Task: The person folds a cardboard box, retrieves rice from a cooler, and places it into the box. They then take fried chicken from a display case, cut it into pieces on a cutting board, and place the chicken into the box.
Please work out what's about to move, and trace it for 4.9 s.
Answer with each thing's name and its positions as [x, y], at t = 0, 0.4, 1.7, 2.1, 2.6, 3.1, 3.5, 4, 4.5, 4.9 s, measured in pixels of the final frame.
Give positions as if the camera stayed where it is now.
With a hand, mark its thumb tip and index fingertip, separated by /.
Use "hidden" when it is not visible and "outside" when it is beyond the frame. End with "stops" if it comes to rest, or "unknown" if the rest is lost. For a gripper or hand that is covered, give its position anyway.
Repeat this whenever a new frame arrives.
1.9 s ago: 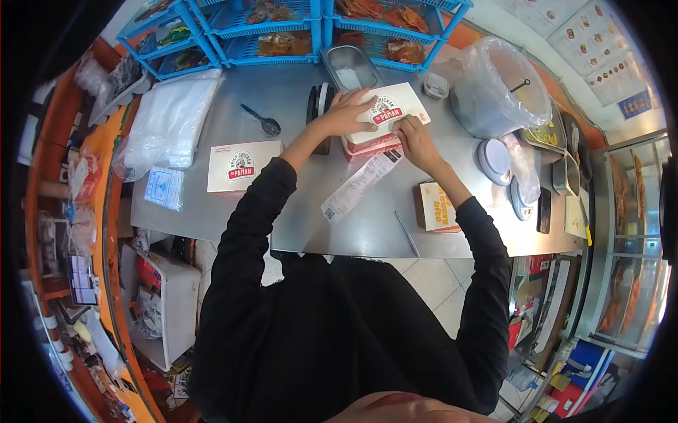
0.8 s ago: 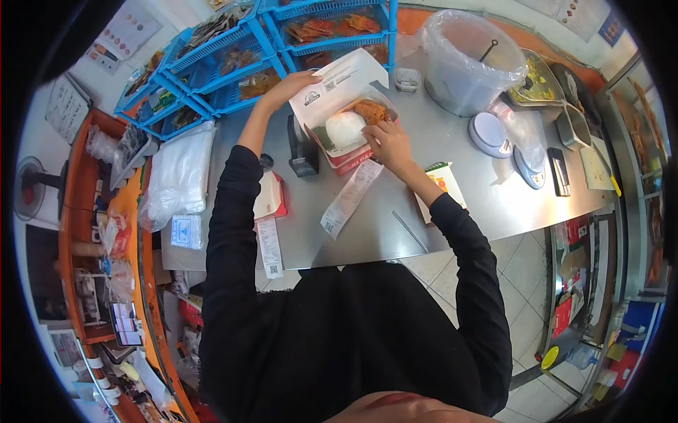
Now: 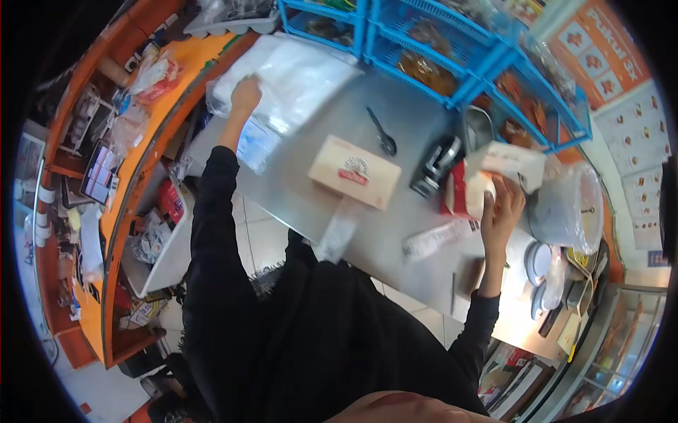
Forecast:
closed red and white takeaway box: [355, 172] [355, 172] [355, 172] [355, 172] [355, 172] [355, 172] [355, 172] [355, 172] [355, 172] [388, 144]
clear plastic bag: [278, 85] [270, 87] [183, 160] [277, 287] [321, 412] [299, 388] [323, 345] [291, 160] [254, 121] [271, 165]
left hand: [255, 83]/[260, 77] [262, 95]/[270, 83] [187, 100]/[213, 121] [226, 193]/[297, 237] [324, 357]/[332, 354] [295, 369]/[307, 363] [279, 356]/[296, 364] [227, 140]/[228, 126] [221, 142]/[223, 127] [237, 148]/[236, 147]
right hand: [486, 192]/[494, 178] [360, 152]/[365, 135] [210, 145]/[223, 149] [348, 346]/[349, 332] outside [324, 412]/[322, 411] [325, 364]/[325, 356] [355, 199]/[389, 192] [339, 197]/[342, 154] [377, 135]/[412, 100]

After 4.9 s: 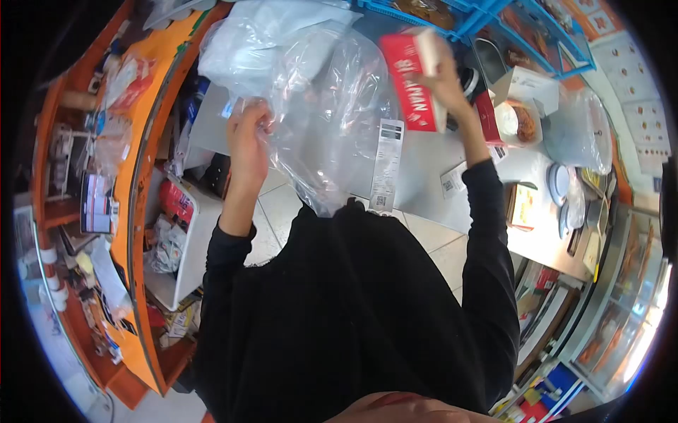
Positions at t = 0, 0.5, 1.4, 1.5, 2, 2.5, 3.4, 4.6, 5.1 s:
closed red and white takeaway box: [415, 80] [287, 133] [297, 117] [298, 115] [303, 108] [303, 108] [309, 126] [358, 118] [370, 125]
clear plastic bag: [323, 116] [285, 146] [213, 32] [214, 29] [215, 34] [229, 62] [224, 139] [354, 103] [345, 121]
left hand: [267, 109]/[265, 108] [229, 138]/[251, 117] [198, 53]/[206, 52] [197, 43]/[204, 44] [200, 46]/[210, 49] [172, 84]/[197, 44] [287, 117]/[292, 108] [373, 96]/[380, 96] [337, 129]/[344, 123]
right hand: [408, 72]/[435, 35] [295, 167]/[294, 107] outside outside [242, 32]/[242, 26] [270, 121]/[296, 106] [264, 143]/[249, 120] [340, 151]/[353, 147] [480, 30]/[478, 33]

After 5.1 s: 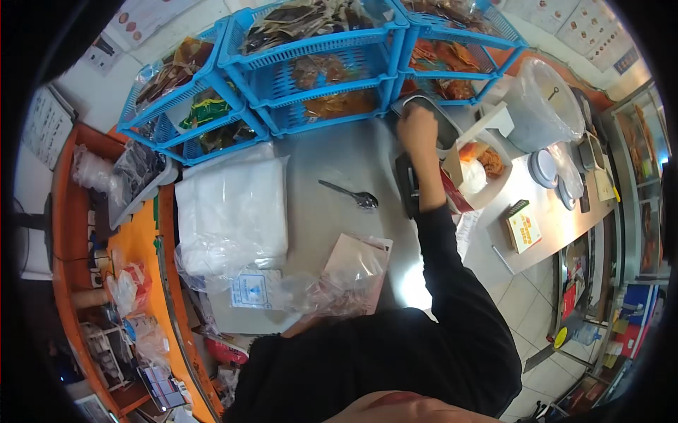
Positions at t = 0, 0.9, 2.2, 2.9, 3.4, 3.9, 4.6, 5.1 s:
closed red and white takeaway box: [355, 273] [351, 283] [353, 271] [353, 271] [353, 271] [353, 271] [349, 281] [340, 283]
clear plastic bag: [334, 286] [331, 301] [337, 260] [335, 262] [337, 263] [336, 262] [321, 282] [325, 269]
left hand: [331, 297]/[334, 288] [331, 301]/[331, 291] [335, 262]/[338, 258] [342, 263]/[347, 262] [342, 264]/[347, 259] [345, 270]/[348, 263] [336, 286]/[337, 268] [325, 287]/[335, 277]
right hand: [401, 111]/[401, 113] [349, 246]/[350, 243] [344, 295]/[344, 287] [342, 292]/[342, 285] [352, 288]/[363, 265] [354, 285]/[361, 266] [358, 282]/[357, 274] [383, 282]/[386, 274]

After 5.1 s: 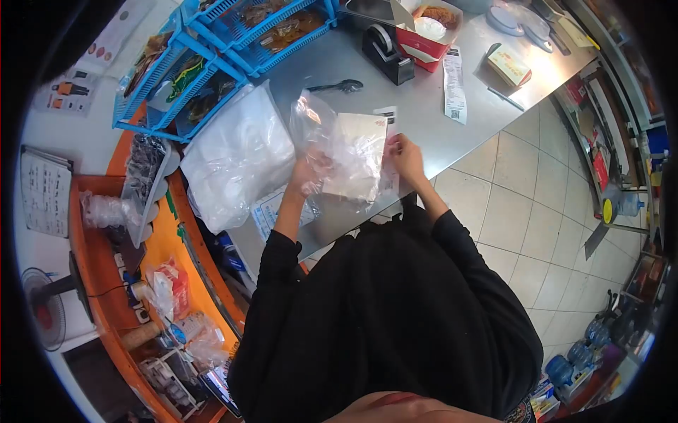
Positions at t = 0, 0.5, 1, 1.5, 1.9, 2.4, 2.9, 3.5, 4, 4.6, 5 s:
closed red and white takeaway box: [355, 157] [339, 181] [350, 172] [344, 174] [337, 181] [338, 176] stops
clear plastic bag: [334, 148] [337, 194] [347, 195] stops
long printed paper receipt: [390, 148] [380, 164] [374, 156] [370, 156] [373, 161] [372, 158] [375, 162] [376, 158] [376, 158] [381, 153] [380, 153]
left hand: [338, 156]/[345, 146] [382, 173]/[373, 152] [388, 166]/[374, 146] [377, 162]/[364, 143] [381, 163]/[367, 146] [406, 183]/[389, 172] [401, 181]/[399, 187] [401, 176]/[402, 180] [401, 174]/[403, 177] [408, 167]/[409, 170] [419, 161]/[402, 156]
right hand: [398, 146]/[397, 137] [386, 142]/[372, 132] [393, 49]/[396, 60] [402, 80]/[403, 91] [334, 141]/[328, 136] [358, 100]/[355, 95] [412, 60]/[411, 73] [404, 80]/[415, 97] [406, 83]/[415, 95] [419, 161]/[429, 167] [428, 165]/[434, 170]

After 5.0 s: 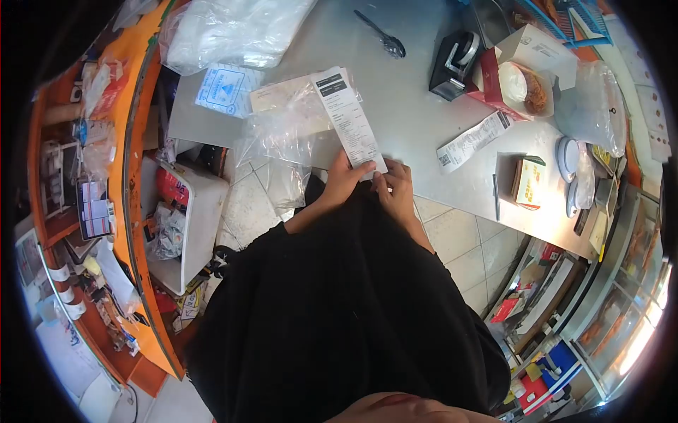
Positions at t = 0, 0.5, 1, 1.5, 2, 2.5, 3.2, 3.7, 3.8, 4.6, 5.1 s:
closed red and white takeaway box: [296, 104] [297, 108] [303, 128] [208, 188] [163, 88] [121, 43] stops
clear plastic bag: [286, 125] [269, 127] [294, 131] [195, 201] [168, 105] [117, 43] stops
long printed paper receipt: [351, 122] [354, 124] [322, 124] [160, 200] [107, 113] hidden hidden hidden hidden hidden hidden
left hand: [372, 161]/[366, 142] [321, 119]/[313, 113] [263, 91]/[258, 111] [114, 219]/[125, 234] [98, 157]/[96, 151] [103, 236]/[100, 243] [103, 232]/[98, 236] stops
right hand: [376, 172]/[377, 181] [374, 169]/[381, 184] [337, 176]/[342, 180] [177, 152]/[178, 156] [134, 116]/[143, 110] [140, 37]/[149, 31] [117, 96]/[131, 77] [123, 115]/[130, 100] [123, 120]/[130, 105] [128, 142]/[132, 130] [99, 181]/[95, 174]

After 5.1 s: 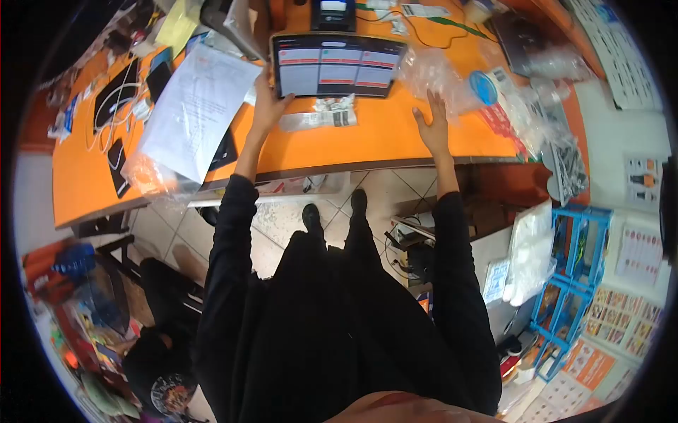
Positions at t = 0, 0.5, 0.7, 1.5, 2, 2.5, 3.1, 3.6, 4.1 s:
left hand: [293, 87]/[272, 63] [450, 293]/[468, 275] [434, 345]/[448, 335] outside outside outside outside outside outside
right hand: [415, 110]/[421, 97] [469, 280]/[459, 258] [471, 375]/[475, 358] outside outside outside outside outside outside

